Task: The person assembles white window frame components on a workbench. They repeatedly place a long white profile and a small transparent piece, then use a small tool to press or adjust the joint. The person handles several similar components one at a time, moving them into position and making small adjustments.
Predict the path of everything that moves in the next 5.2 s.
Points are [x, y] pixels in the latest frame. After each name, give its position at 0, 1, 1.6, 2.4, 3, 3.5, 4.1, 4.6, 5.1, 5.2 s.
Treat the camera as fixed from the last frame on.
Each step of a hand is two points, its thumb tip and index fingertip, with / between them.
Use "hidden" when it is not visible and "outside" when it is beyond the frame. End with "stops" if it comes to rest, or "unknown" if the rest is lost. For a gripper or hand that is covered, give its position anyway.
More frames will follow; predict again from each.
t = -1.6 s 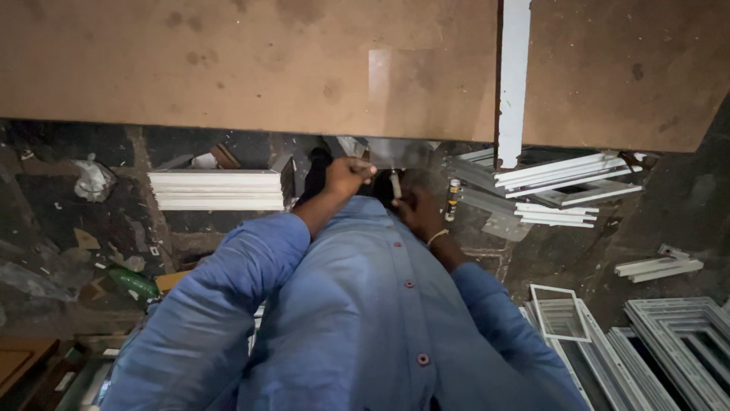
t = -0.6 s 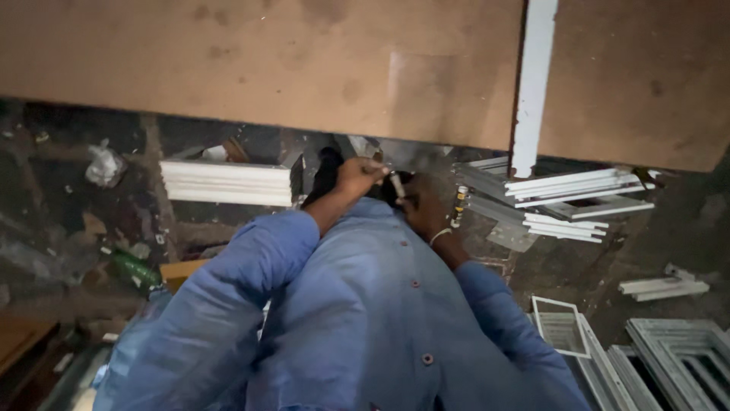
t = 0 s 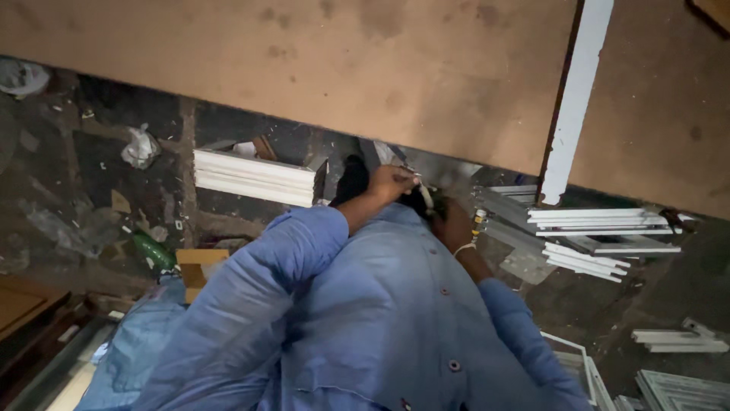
small clear glass pane: [454, 129] [449, 145] [440, 140] [423, 138] [419, 135] [419, 134] [428, 136] [431, 132] stops
glass cutter with cream and amber handle: [428, 201] [432, 217] [427, 216] [418, 213] [420, 210] [423, 211] [416, 215] [422, 209] [428, 211] [433, 213]
left hand: [422, 178]/[420, 175] [416, 193]/[414, 193] [408, 190]/[406, 188] [392, 189]/[389, 186] [386, 187]/[384, 184] [390, 186]/[388, 183] [398, 189]/[396, 186] [405, 182]/[404, 185] [391, 175]/[392, 174] [387, 174]/[388, 173]
right hand: [428, 212]/[435, 202] [432, 229]/[436, 218] [425, 228]/[431, 222] [414, 222]/[419, 221] [414, 218]/[420, 213] [415, 217]/[420, 210] [412, 223]/[415, 219] [416, 217]/[424, 214] [425, 220]/[429, 213] [432, 224]/[439, 216]

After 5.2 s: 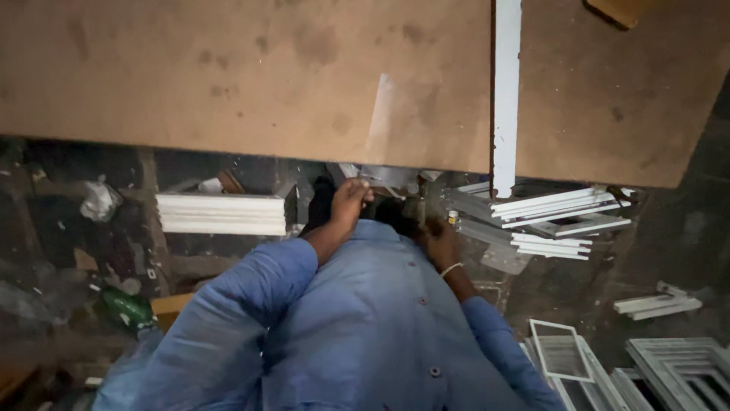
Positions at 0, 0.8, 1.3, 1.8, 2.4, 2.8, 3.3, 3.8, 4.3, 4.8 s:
small clear glass pane: [411, 134] [396, 124] [396, 124] [396, 124] [396, 124] [408, 126] [383, 122] [374, 123] stops
glass cutter with cream and amber handle: [421, 213] [464, 233] [452, 217] [450, 231] [448, 246] [484, 245] [481, 144] [460, 105] stops
long white straightedge: [506, 97] [506, 97] [506, 97] [506, 97] [506, 97] [506, 97] [506, 97] outside outside [454, 43]
narrow clear glass strip: hidden [361, 184] [301, 127] [241, 70] [245, 57] stops
left hand: [369, 179]/[369, 179] [341, 183]/[338, 177] [276, 170]/[280, 168] [234, 84]/[237, 81] [344, 134]/[346, 106] [404, 146]/[429, 131] [394, 134]/[390, 98] [382, 144]/[388, 109] [407, 139]/[411, 104] [411, 159]/[423, 112]
right hand: [422, 225]/[427, 216] [459, 241]/[469, 234] [449, 222]/[464, 219] [436, 215]/[447, 216] [446, 259]/[453, 261] [489, 253]/[493, 248] [488, 159]/[492, 147] [492, 127]/[521, 112] [421, 155]/[449, 144] [399, 175]/[419, 166]

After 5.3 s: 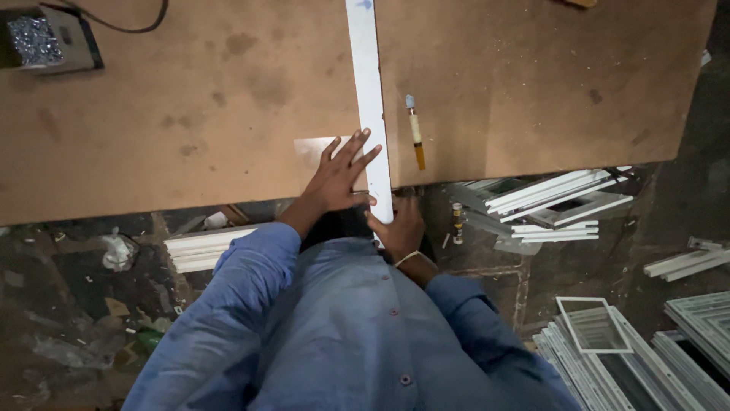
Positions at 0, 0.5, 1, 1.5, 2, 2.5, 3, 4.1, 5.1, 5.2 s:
glass cutter with cream and amber handle: [415, 132] [415, 132] [415, 132] [415, 132] [415, 132] [415, 132] [415, 132] [404, 123] [463, 156] [463, 164]
long white straightedge: [371, 110] [378, 114] [386, 120] [392, 126] [354, 37] outside outside outside [383, 162] [385, 165]
left hand: [376, 205]/[378, 146] [376, 207]/[377, 144] [376, 211]/[380, 148] [376, 213]/[378, 148] [374, 202]/[374, 139] [372, 198]/[374, 135] [365, 209]/[370, 132] [370, 200]/[366, 129] [366, 208]/[366, 146] [371, 209]/[370, 145]
right hand: [366, 213]/[388, 201] [367, 215]/[390, 204] [366, 219]/[387, 209] [378, 210]/[392, 207] [385, 177]/[377, 181] [389, 172]/[387, 177] [388, 174]/[386, 175] [409, 130]/[434, 123] [447, 150]/[459, 141] [468, 160]/[477, 157]

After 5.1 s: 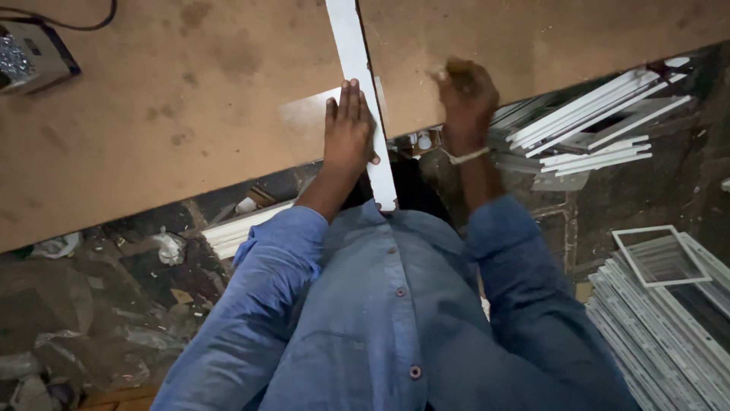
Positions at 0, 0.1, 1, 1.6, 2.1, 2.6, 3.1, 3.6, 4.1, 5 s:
glass cutter with cream and amber handle: [456, 78] [459, 88] [404, 169] [403, 171] [396, 172] [396, 181] [419, 160] [433, 104] [420, 107] [397, 118]
long white straightedge: [362, 100] [365, 102] [375, 101] [374, 98] [362, 80] [352, 77] [352, 75] [362, 83] [366, 88] [367, 89]
right hand: [444, 78]/[456, 65] [470, 84]/[480, 79] [382, 201]/[398, 175] [383, 202]/[397, 178] [380, 198]/[390, 177] [377, 198]/[388, 182] [405, 175]/[407, 168] [447, 98]/[429, 93] [423, 103]/[417, 95] [386, 124]/[391, 109]

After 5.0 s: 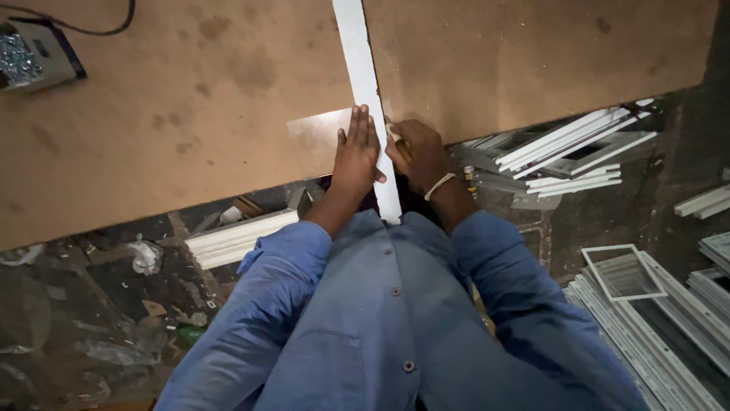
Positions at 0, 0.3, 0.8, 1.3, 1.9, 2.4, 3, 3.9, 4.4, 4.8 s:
glass cutter with cream and amber handle: [398, 138] [394, 131] [393, 127] [393, 124] [402, 171] [402, 176] [464, 93] [490, 65] [490, 65] [490, 57]
long white straightedge: [368, 110] [368, 109] [367, 110] [367, 109] [367, 105] [368, 105] [368, 102] [404, 72] [426, 74] [430, 84]
left hand: [381, 179]/[371, 118] [380, 178]/[369, 117] [379, 179]/[370, 118] [379, 181]/[368, 118] [380, 178]/[368, 115] [381, 178]/[369, 116] [380, 178]/[370, 114] [363, 150]/[332, 110] [340, 162]/[355, 121] [322, 154]/[297, 140]
right hand: [388, 144]/[393, 130] [384, 131]/[389, 118] [383, 126]/[387, 114] [382, 128]/[387, 116] [393, 171]/[398, 161] [394, 175]/[398, 166] [449, 104]/[460, 86] [424, 185]/[445, 169] [440, 170]/[462, 152] [474, 82]/[498, 75]

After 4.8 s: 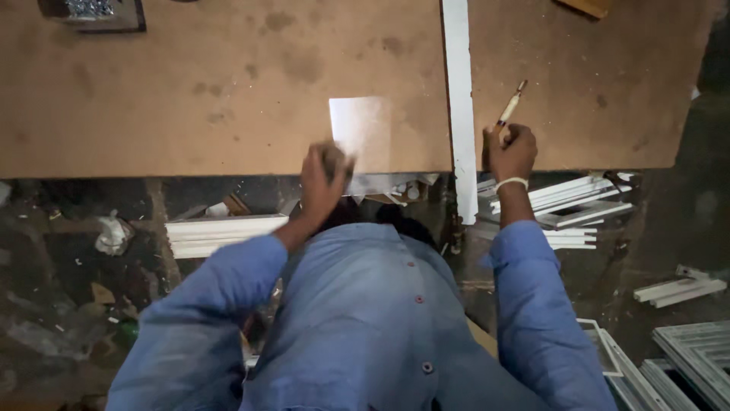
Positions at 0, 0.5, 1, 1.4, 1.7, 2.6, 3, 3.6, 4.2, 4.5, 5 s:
glass cutter with cream and amber handle: [508, 112] [500, 131] [415, 214] [395, 214] [392, 214] [393, 214] [392, 212] [393, 215] [386, 215] [382, 215] [390, 214]
left hand: [345, 159]/[326, 141] [350, 201]/[349, 196] [352, 197]/[355, 196] [355, 196]/[358, 197] [354, 194]/[356, 195] [353, 193]/[356, 194] [354, 194]/[357, 194] [357, 196]/[359, 197] [361, 194]/[363, 196] stops
right hand: [489, 131]/[510, 131] [493, 153]/[502, 150] [419, 232]/[424, 226] [396, 233]/[401, 227] [392, 236]/[399, 225] [390, 233]/[393, 227] [389, 231]/[391, 226] [391, 235]/[395, 227] [386, 233]/[387, 223] [383, 232]/[384, 220] [387, 231]/[392, 225]

